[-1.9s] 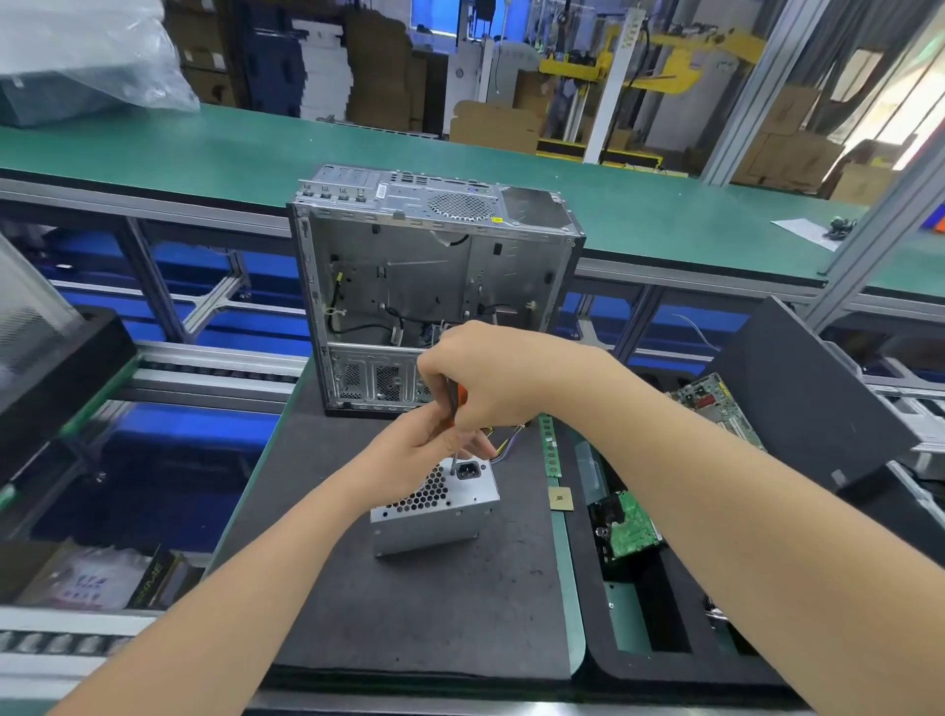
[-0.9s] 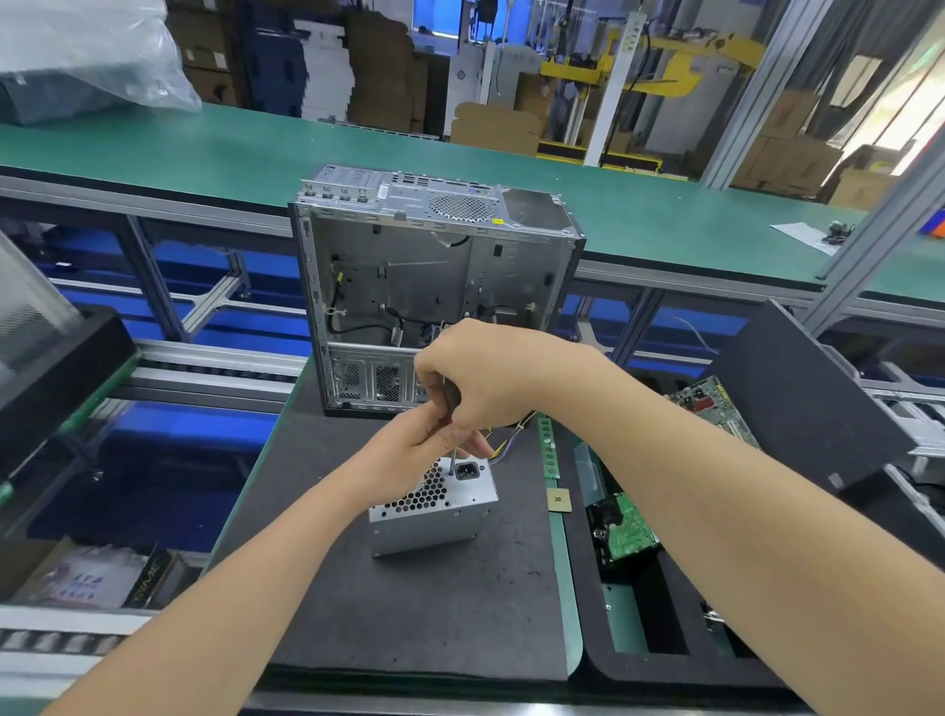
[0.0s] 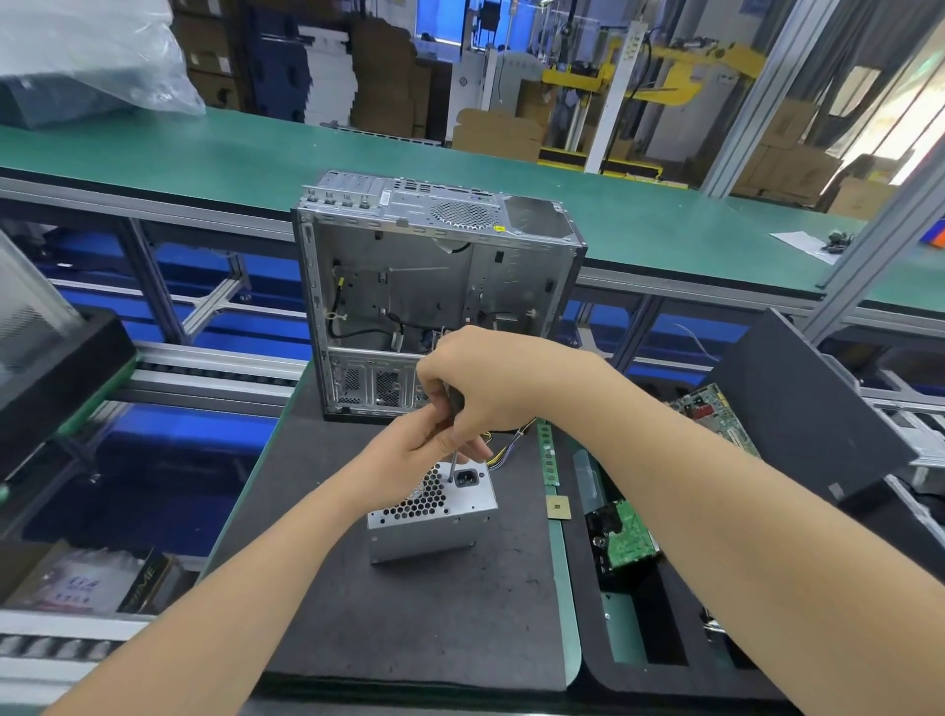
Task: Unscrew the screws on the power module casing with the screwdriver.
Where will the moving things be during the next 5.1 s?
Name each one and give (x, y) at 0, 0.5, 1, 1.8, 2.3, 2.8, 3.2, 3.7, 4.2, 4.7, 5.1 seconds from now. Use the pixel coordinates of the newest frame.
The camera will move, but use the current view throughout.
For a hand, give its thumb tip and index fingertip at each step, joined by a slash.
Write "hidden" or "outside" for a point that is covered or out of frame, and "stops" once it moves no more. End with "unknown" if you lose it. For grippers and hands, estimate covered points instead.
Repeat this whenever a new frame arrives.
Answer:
orange and black screwdriver: (455, 410) (460, 422) (460, 426) (456, 417) (464, 424) (453, 412) (466, 427) (458, 415) (467, 426) (463, 419) (465, 426)
right hand: (446, 435)/(444, 405) (426, 366)/(469, 376) (443, 410)/(447, 397) (447, 428)/(449, 401) (427, 367)/(470, 373) (456, 424)/(442, 413) (408, 359)/(473, 376) (470, 419)/(454, 423) (407, 359)/(475, 377) (479, 407)/(455, 425) (395, 363)/(481, 384)

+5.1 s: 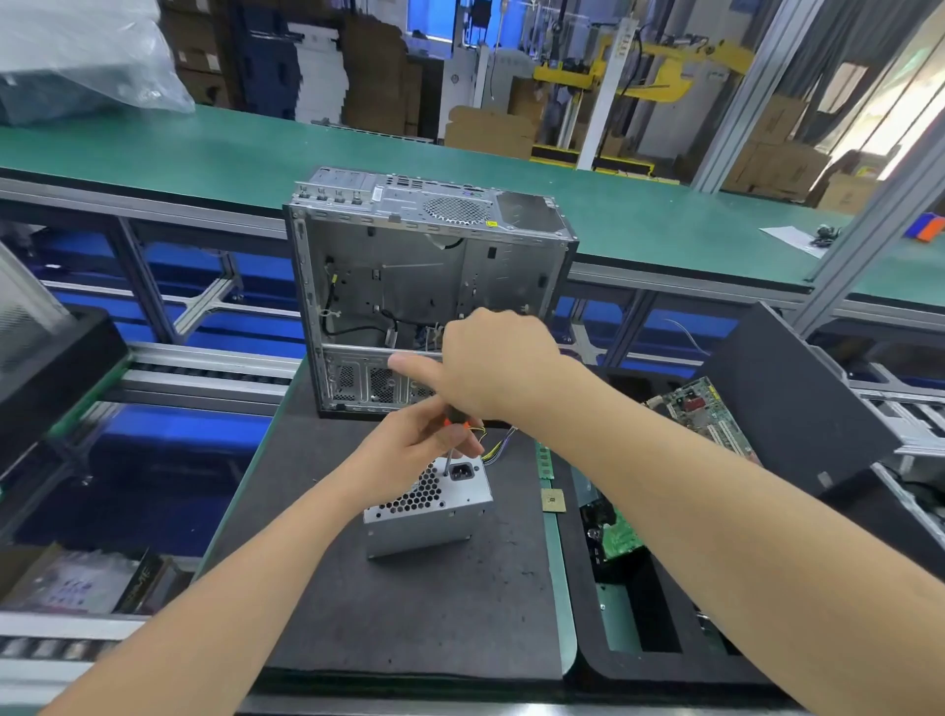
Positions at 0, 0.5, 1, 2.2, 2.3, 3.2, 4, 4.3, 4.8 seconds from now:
orange and black screwdriver: (459, 419) (461, 412) (462, 417) (466, 404) (464, 401) (422, 391) (504, 412) (498, 414) (494, 412)
small screw: (446, 472) (446, 471) (446, 471) (452, 467) (448, 460) (319, 508) hidden hidden hidden
left hand: (459, 423)/(473, 424) (455, 419)/(465, 428) (458, 425)/(471, 411) (450, 463)/(450, 465) (442, 456)/(444, 462) (312, 519)/(315, 511) (465, 439)/(499, 441) (459, 440)/(493, 441) (469, 443)/(496, 441)
right hand: (388, 357)/(474, 377) (475, 394)/(456, 415) (405, 359)/(475, 370) (484, 389)/(460, 397) (483, 382)/(461, 391) (437, 383)/(419, 381) (496, 397)/(503, 385) (494, 398)/(496, 387) (489, 397)/(492, 385)

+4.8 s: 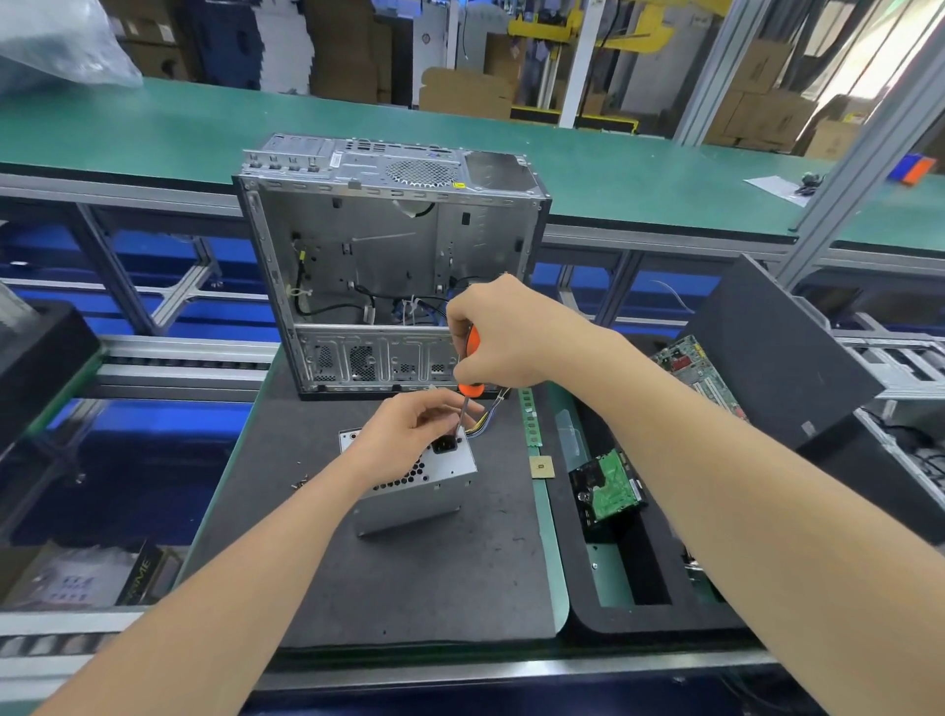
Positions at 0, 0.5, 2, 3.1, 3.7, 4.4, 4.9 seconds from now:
orange and black screwdriver: (471, 382) (473, 383) (472, 388) (466, 390) (465, 411) (467, 388) (471, 390)
left hand: (449, 416)/(476, 411) (448, 419)/(478, 414) (457, 423)/(472, 430) (459, 427)/(473, 435) (458, 429)/(468, 440) (458, 426)/(473, 433) (462, 426)/(476, 428)
right hand: (463, 367)/(466, 354) (463, 367)/(464, 355) (448, 341)/(480, 338) (438, 353)/(469, 342) (424, 393)/(449, 369) (482, 362)/(467, 382) (433, 337)/(480, 337)

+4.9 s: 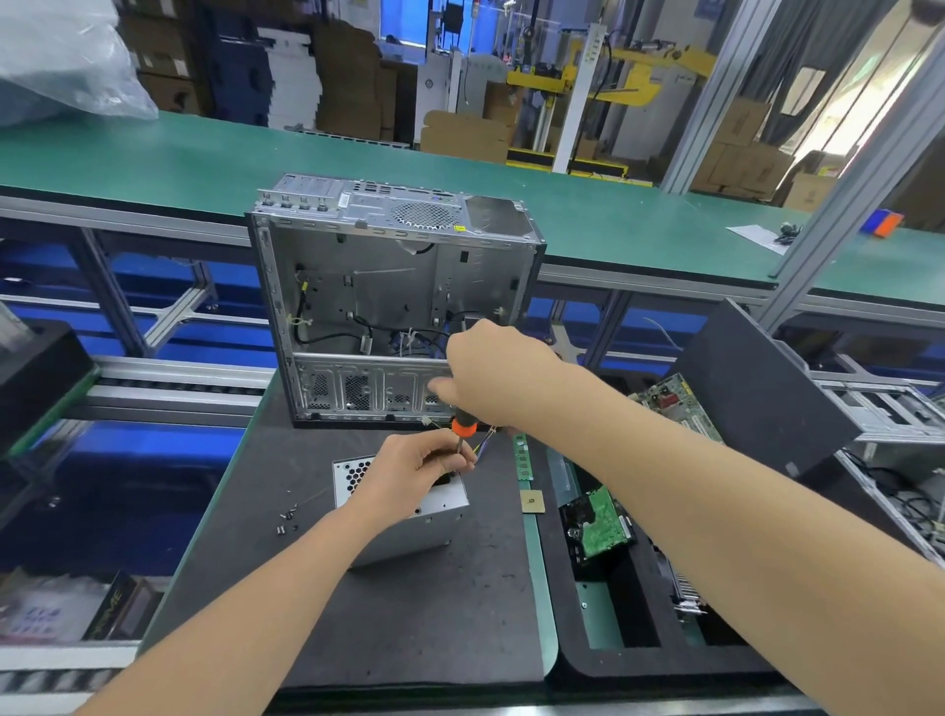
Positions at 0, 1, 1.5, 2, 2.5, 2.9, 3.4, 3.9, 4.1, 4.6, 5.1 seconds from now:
orange and black screwdriver: (465, 424) (471, 426) (462, 415) (465, 423) (459, 411) (467, 423) (456, 403) (465, 419) (461, 412) (466, 421) (460, 420)
left hand: (455, 459)/(469, 462) (466, 427)/(477, 409) (465, 434)/(467, 430) (476, 429)/(482, 411) (476, 428)/(477, 422) (480, 428)/(483, 411) (466, 431)/(473, 425) (468, 429)/(477, 412) (461, 430)/(467, 428) (465, 429)/(473, 419) (456, 428)/(460, 430)
right hand: (431, 372)/(476, 374) (430, 365)/(473, 374) (475, 420)/(454, 410) (439, 386)/(473, 381) (450, 428)/(445, 398) (442, 388)/(470, 383) (441, 421)/(443, 399) (455, 397)/(455, 391) (477, 404)/(462, 418) (408, 364)/(469, 386) (470, 401)/(455, 422)

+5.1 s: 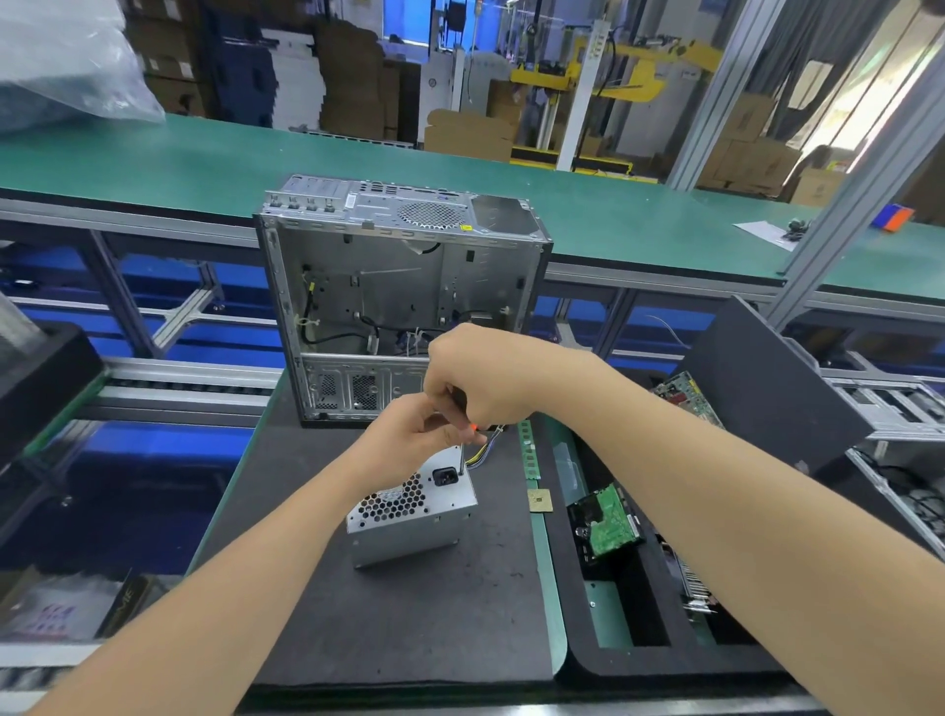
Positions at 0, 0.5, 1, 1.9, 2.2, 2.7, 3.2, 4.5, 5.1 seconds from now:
orange and black screwdriver: (468, 419) (475, 419) (468, 402) (477, 411) (482, 404) (404, 379) (411, 396) (476, 474) (481, 482)
grey metal power supply unit: (412, 515) (412, 515) (412, 515) (412, 515) (412, 515) (412, 515) (412, 515) (404, 537) (404, 538)
small screw: (462, 468) (462, 469) (463, 469) (464, 465) (463, 465) (300, 477) (299, 518) hidden hidden
left hand: (465, 428)/(468, 429) (472, 427)/(480, 411) (473, 429)/(480, 426) (445, 476)/(463, 468) (460, 464)/(454, 468) (298, 483)/(300, 480) (310, 536)/(300, 518) (359, 509)/(354, 485) (361, 496)/(354, 488)
right hand: (479, 401)/(464, 421) (437, 381)/(475, 379) (455, 417)/(455, 399) (489, 400)/(474, 406) (492, 393)/(479, 390) (426, 377)/(428, 377) (422, 398)/(428, 413) (450, 537)/(469, 521) (448, 514)/(447, 511)

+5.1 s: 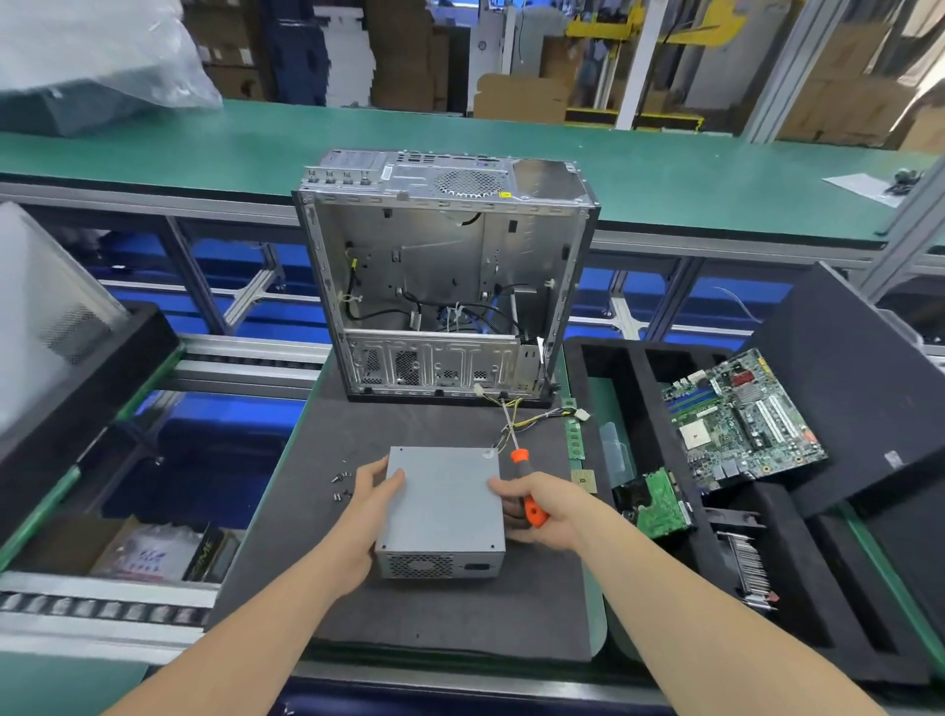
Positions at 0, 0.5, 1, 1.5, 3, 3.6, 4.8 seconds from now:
orange and black screwdriver: (520, 461) (516, 442) (535, 495) (548, 467) stops
left hand: (401, 470)/(394, 461) (428, 476)/(394, 449) (487, 563)/(515, 443) (490, 560)/(509, 466) (476, 565)/(501, 477) (433, 567)/(454, 430) (430, 573)/(450, 429)
right hand: (485, 492)/(486, 488) (502, 432)/(509, 471) (520, 495)/(543, 504) (484, 578)/(494, 458) (480, 588)/(486, 479) (465, 461)/(486, 448) (429, 453)/(470, 458)

